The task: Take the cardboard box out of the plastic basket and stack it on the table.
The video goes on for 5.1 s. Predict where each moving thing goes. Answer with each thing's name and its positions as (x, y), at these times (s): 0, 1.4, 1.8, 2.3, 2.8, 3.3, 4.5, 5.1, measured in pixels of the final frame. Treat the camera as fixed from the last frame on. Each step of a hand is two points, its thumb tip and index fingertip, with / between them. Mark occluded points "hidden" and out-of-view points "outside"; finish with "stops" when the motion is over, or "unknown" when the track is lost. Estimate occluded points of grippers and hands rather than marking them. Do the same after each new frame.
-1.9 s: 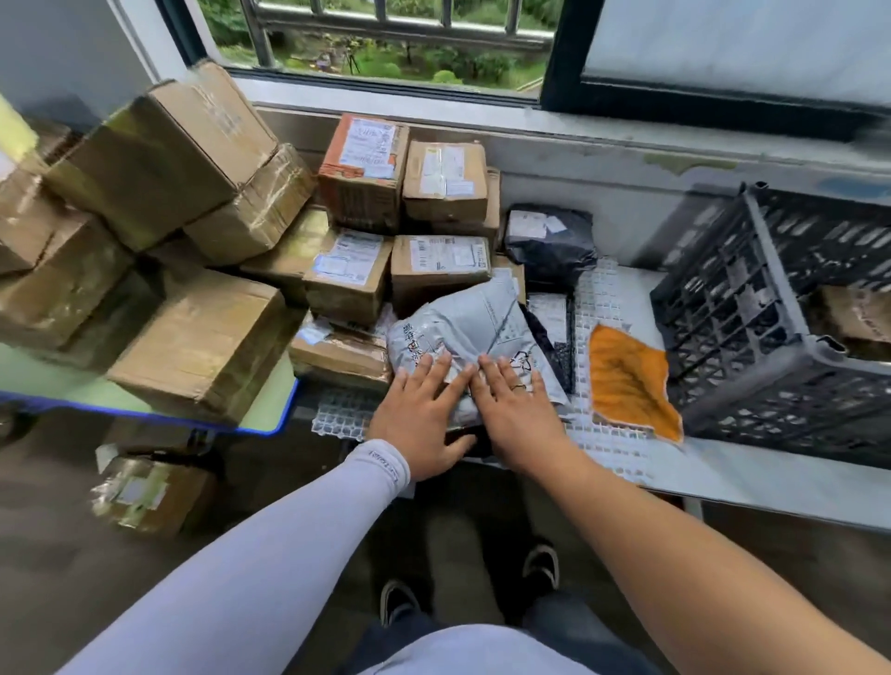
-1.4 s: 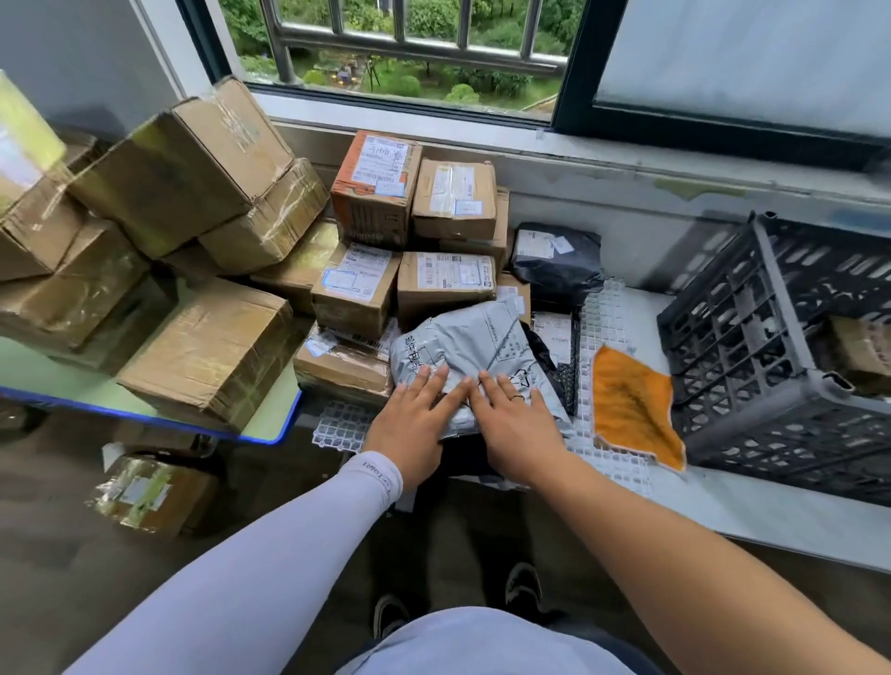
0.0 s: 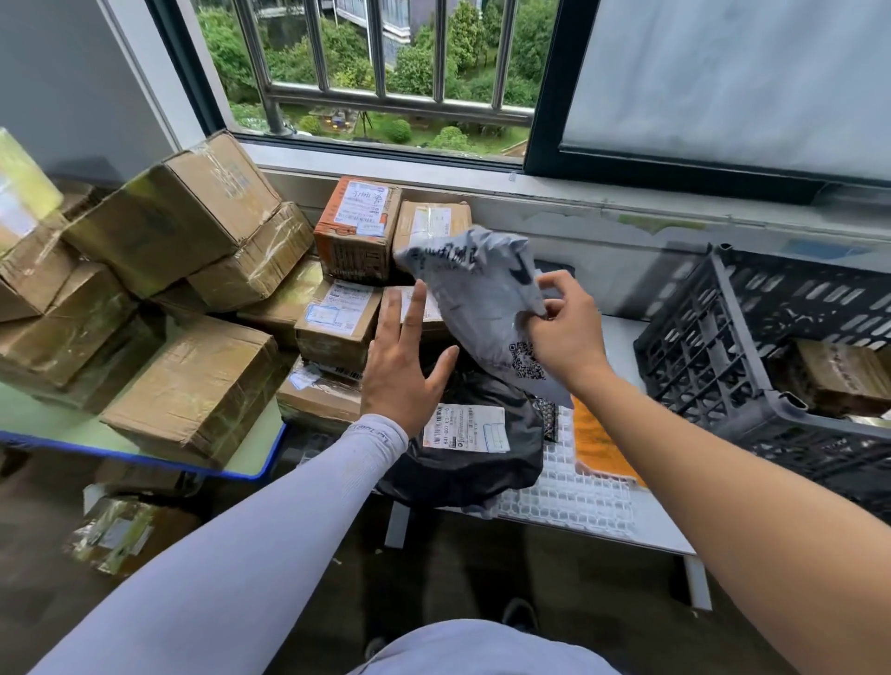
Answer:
grey China Post mailer bag: (487, 306) (473, 385) (465, 389) (450, 391) (438, 396) (436, 403) (428, 394) (417, 402)
left hand: (451, 344)/(413, 279) (402, 371)/(404, 366) (402, 371)/(398, 365) (433, 411)/(397, 349) (446, 448)/(431, 380) (447, 435)/(430, 391) (451, 436)/(433, 396) (531, 381)/(512, 341)
right hand: (526, 322)/(528, 299) (545, 388)/(527, 382) (530, 387)/(518, 379) (470, 422)/(492, 359) (445, 456)/(451, 383) (436, 453)/(448, 391) (449, 451)/(454, 394) (534, 380)/(534, 329)

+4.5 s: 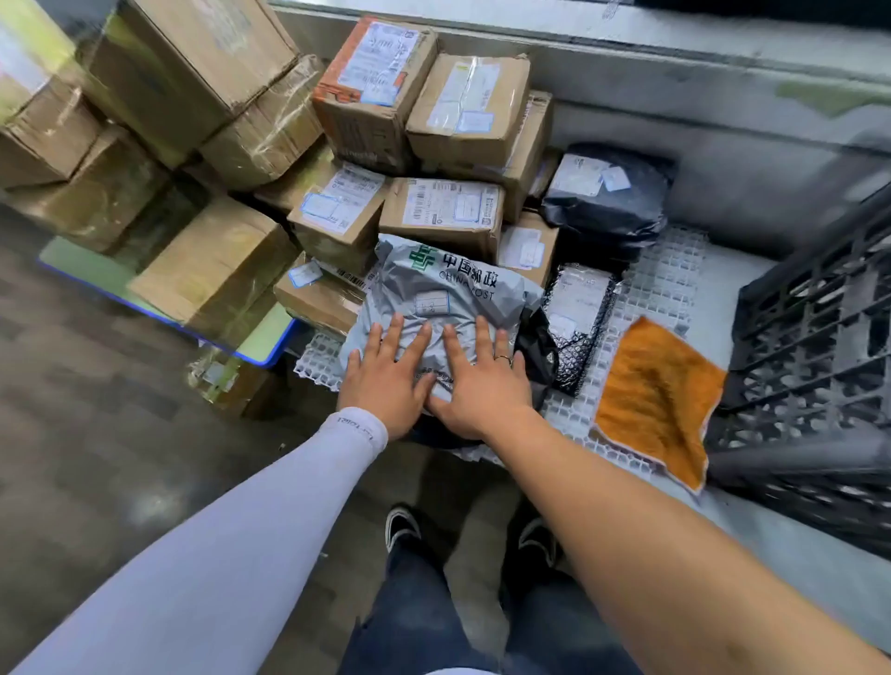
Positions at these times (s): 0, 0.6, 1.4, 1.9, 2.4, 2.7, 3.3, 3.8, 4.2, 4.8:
left hand: (434, 369)/(426, 320) (517, 332)/(509, 273) outside outside outside outside outside outside outside outside
right hand: (427, 387)/(451, 322) (523, 331)/(541, 261) outside outside outside outside outside outside outside outside

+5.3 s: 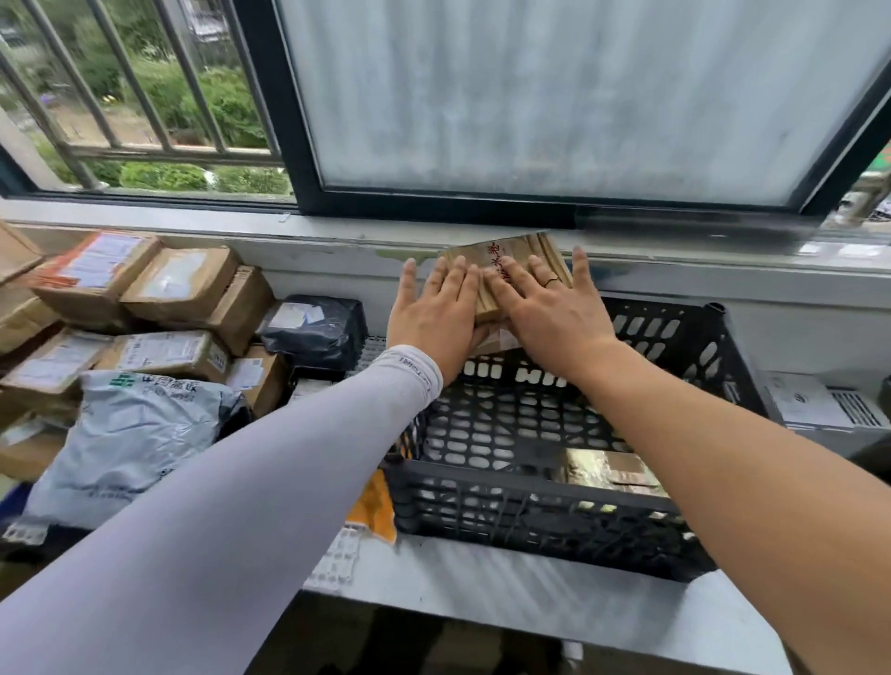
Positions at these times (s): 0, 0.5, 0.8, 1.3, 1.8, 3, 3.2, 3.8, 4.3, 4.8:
cardboard box with red-lettered tape: (507, 278) (332, 259) (265, 279) (199, 248) (80, 178) (86, 251) (86, 257) (94, 256) (105, 334) (114, 330)
left hand: (492, 316)/(472, 260) (336, 298)/(321, 244) (263, 313)/(266, 265) (199, 289)/(190, 224) (119, 229)/(110, 163) (75, 202)/(108, 220) (80, 220)/(106, 187) (72, 229)/(82, 193) (71, 281)/(102, 279) (71, 285)/(114, 296)
right hand: (499, 313)/(489, 258) (347, 293)/(333, 239) (279, 312)/(274, 261) (220, 293)/(205, 229) (65, 240)/(114, 164) (172, 282)/(105, 258) (170, 285)/(103, 270) (177, 295)/(178, 232) (175, 287)/(184, 316) (191, 327)/(187, 330)

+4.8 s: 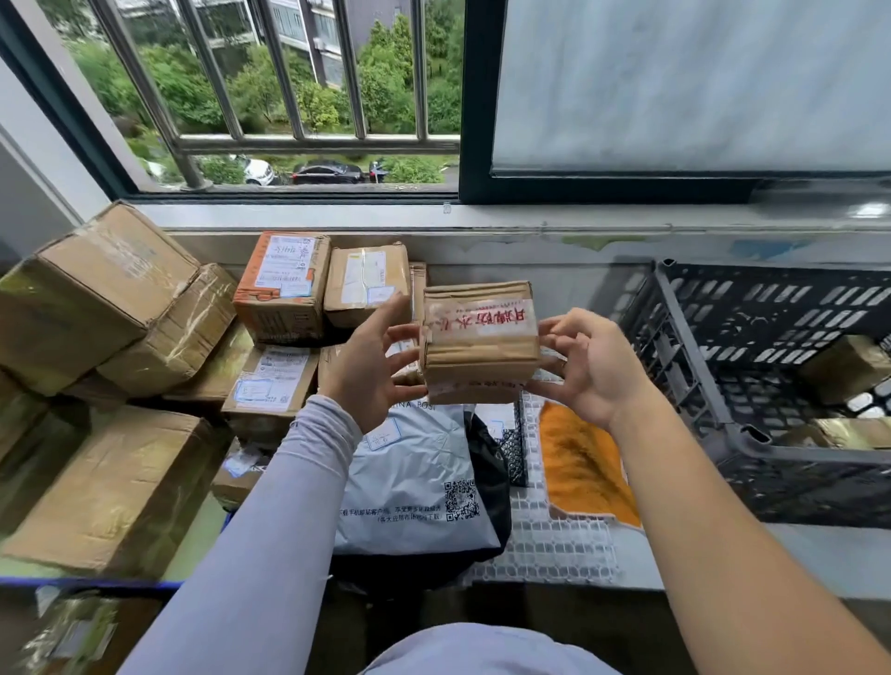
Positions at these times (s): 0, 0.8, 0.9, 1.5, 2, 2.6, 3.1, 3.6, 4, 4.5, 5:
cardboard box with red-lettered tape: (479, 341) (481, 345) (477, 350) (484, 352) (484, 308) (474, 301) (458, 302) (461, 302) (462, 299) (460, 294) (451, 299)
left hand: (405, 296)/(429, 304) (432, 321)/(435, 308) (441, 333)/(435, 316) (462, 389)/(437, 325) (480, 346)/(455, 282) (469, 326)/(458, 278) (460, 318)/(444, 280) (464, 318)/(446, 281) (458, 314)/(443, 279) (468, 317)/(451, 282) (545, 321)/(514, 285)
right hand: (547, 331)/(536, 334) (529, 359)/(528, 325) (522, 363)/(518, 323) (480, 402)/(503, 335) (503, 348)/(513, 286) (496, 335)/(500, 280) (479, 330)/(479, 280) (479, 336)/(478, 285) (480, 336)/(477, 286) (484, 331)/(482, 281) (549, 334)/(547, 290)

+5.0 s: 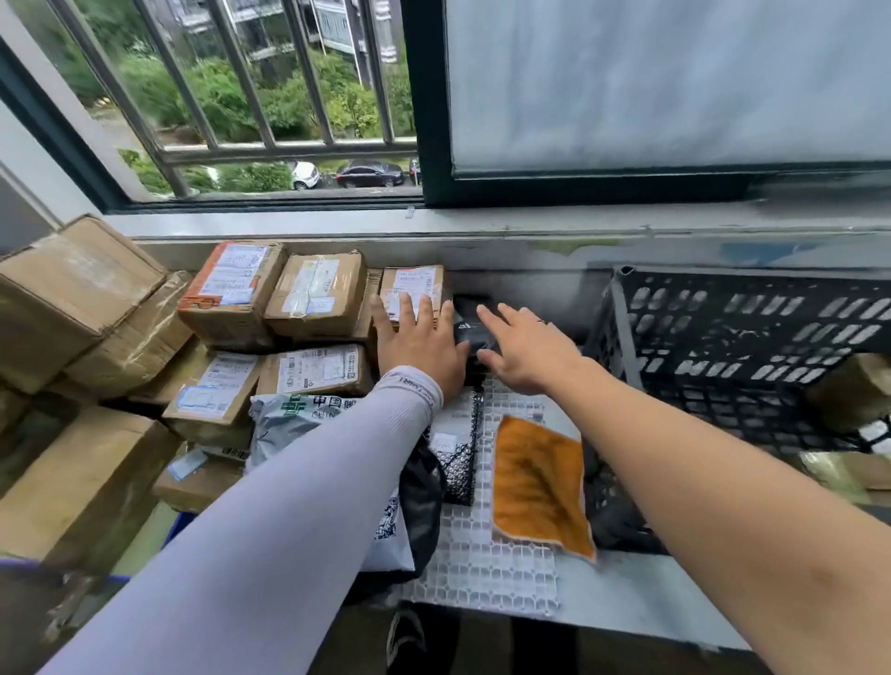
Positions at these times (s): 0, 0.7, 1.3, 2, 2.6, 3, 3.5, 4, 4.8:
small flat cardboard box with white label: (852, 390) (852, 390) (852, 390) (850, 378) (823, 388) (792, 356) (739, 330) (616, 293) (489, 310)
left hand: (467, 335)/(443, 297) (635, 335)/(602, 286) (819, 377)/(786, 322) (847, 402)/(804, 360) (829, 399)/(792, 354) (836, 382)/(793, 311) (771, 374)/(744, 287) (609, 362)/(612, 268) (484, 358)/(457, 272)
right hand: (478, 348)/(482, 301) (639, 343)/(649, 293) (806, 392)/(814, 340) (862, 405)/(835, 364) (857, 386)/(832, 360) (866, 376)/(838, 325) (803, 354)/(794, 298) (643, 333)/(642, 270) (502, 342)/(490, 289)

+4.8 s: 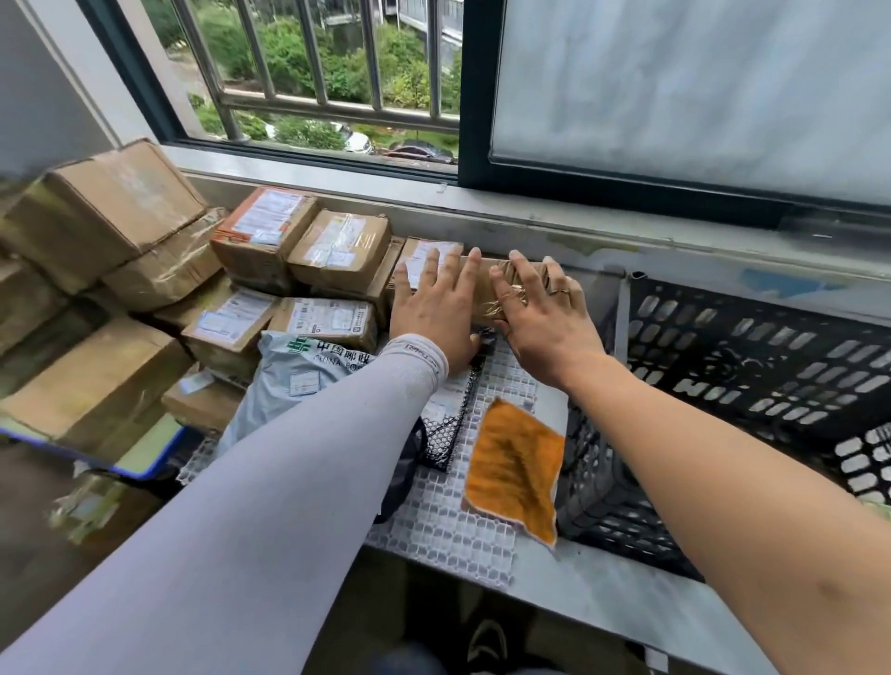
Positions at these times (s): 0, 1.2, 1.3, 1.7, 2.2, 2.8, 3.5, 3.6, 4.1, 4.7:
small flat cardboard box with white label: (498, 290) (323, 270) (317, 270) (302, 250) (298, 234) (309, 228) (318, 228) (316, 226) (299, 259) (272, 300)
left hand: (482, 331)/(471, 243) (339, 308)/(340, 232) (335, 305)/(336, 234) (318, 284)/(320, 216) (311, 258)/(316, 205) (323, 229)/(322, 190) (317, 235)/(322, 199) (321, 250)/(319, 191) (313, 300)/(314, 232) (283, 336)/(284, 271)
right hand: (502, 318)/(500, 265) (347, 309)/(365, 264) (342, 308)/(356, 262) (343, 297)/(355, 233) (335, 229)/(355, 238) (380, 205)/(370, 223) (382, 202)/(385, 227) (383, 200)/(384, 226) (324, 297)/(361, 235) (314, 341)/(318, 282)

